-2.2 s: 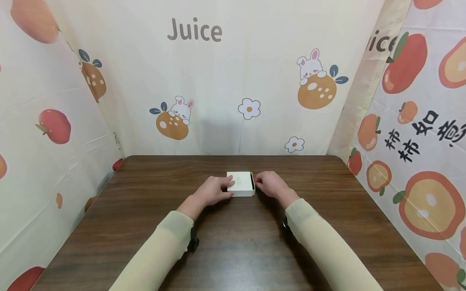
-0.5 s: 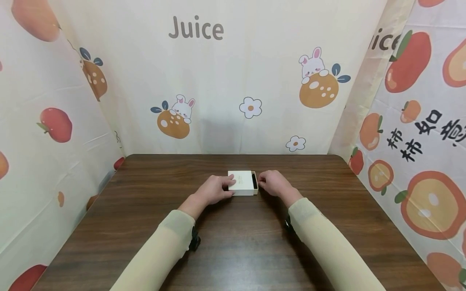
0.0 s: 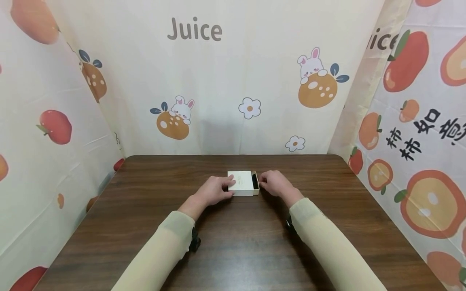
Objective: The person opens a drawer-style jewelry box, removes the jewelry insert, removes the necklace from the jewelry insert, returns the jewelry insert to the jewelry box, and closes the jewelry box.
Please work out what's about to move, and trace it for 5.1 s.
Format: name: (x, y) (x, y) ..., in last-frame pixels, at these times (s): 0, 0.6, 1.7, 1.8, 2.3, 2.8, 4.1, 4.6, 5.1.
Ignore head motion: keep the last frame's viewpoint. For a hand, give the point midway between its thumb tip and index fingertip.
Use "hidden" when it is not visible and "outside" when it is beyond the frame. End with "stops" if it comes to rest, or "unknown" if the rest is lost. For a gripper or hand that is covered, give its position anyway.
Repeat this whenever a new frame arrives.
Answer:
right hand: (261, 185) (263, 185) (267, 185) (267, 185) (268, 185) (270, 185) (273, 185) stops

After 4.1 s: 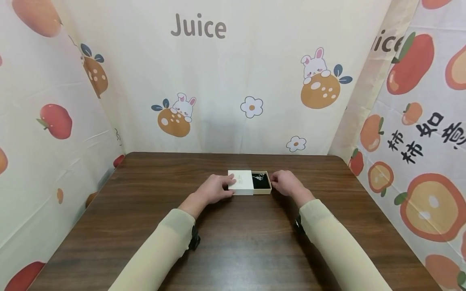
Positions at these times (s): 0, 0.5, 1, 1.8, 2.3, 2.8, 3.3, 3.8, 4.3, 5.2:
right hand: (273, 184) (274, 185) (275, 185) (276, 185) (271, 178) (270, 183) (271, 182) (270, 179) (269, 173) (275, 174)

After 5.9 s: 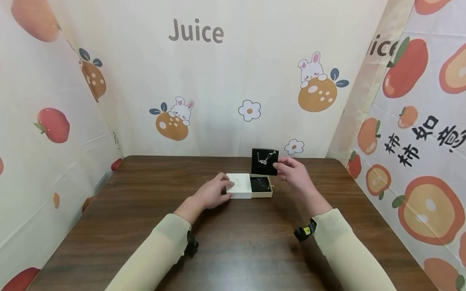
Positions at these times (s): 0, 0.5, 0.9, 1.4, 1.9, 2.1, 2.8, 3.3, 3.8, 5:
black jewelry insert pad: (265, 162) (258, 155) (251, 156) (244, 159) (243, 159) (242, 159) (243, 159) (241, 160) (239, 160) (241, 166)
silver necklace: (264, 161) (258, 155) (250, 156) (244, 158) (241, 159) (241, 160) (241, 161) (240, 150) (236, 138) (207, 109)
left hand: (233, 191) (232, 192) (226, 178) (230, 163) (238, 162) (238, 162) (239, 160) (238, 147) (231, 132) (200, 102)
right hand: (276, 164) (270, 158) (263, 159) (257, 160) (254, 160) (252, 161) (252, 161) (252, 162) (251, 163) (252, 167)

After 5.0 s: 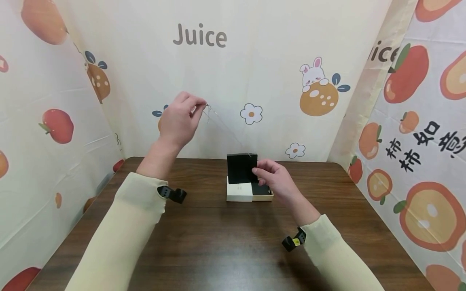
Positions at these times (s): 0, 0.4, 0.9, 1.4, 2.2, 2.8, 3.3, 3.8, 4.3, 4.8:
black jewelry insert pad: (242, 168) (242, 170) (245, 168) (246, 167) (249, 167) (250, 166) (250, 166) stops
silver necklace: (210, 112) (200, 107) (194, 116) (199, 136) (187, 164) (185, 179) (183, 191) (184, 192) (180, 193) (175, 194)
left hand: (203, 104) (197, 100) (190, 109) (195, 130) (179, 157) (177, 174) (178, 190) (176, 195) (185, 188) (214, 183)
right hand: (254, 169) (254, 171) (257, 169) (258, 169) (260, 168) (261, 168) stops

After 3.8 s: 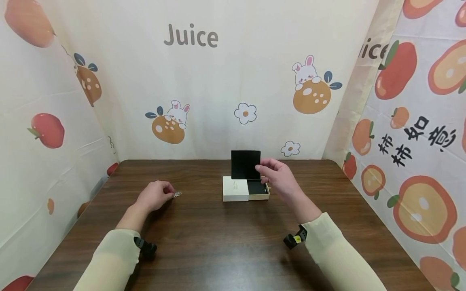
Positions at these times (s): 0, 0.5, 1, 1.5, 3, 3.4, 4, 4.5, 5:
black jewelry insert pad: (246, 165) (246, 164) (247, 163) (250, 164) (260, 174) (261, 178) (259, 180) (257, 183) (257, 185)
silver necklace: (177, 194) (173, 195) (167, 196) stops
left hand: (172, 197) (180, 189) (210, 184) (228, 193) stops
right hand: (257, 166) (258, 166) (258, 166) (261, 166) (270, 172) (270, 176) (269, 180) (265, 183) (263, 184)

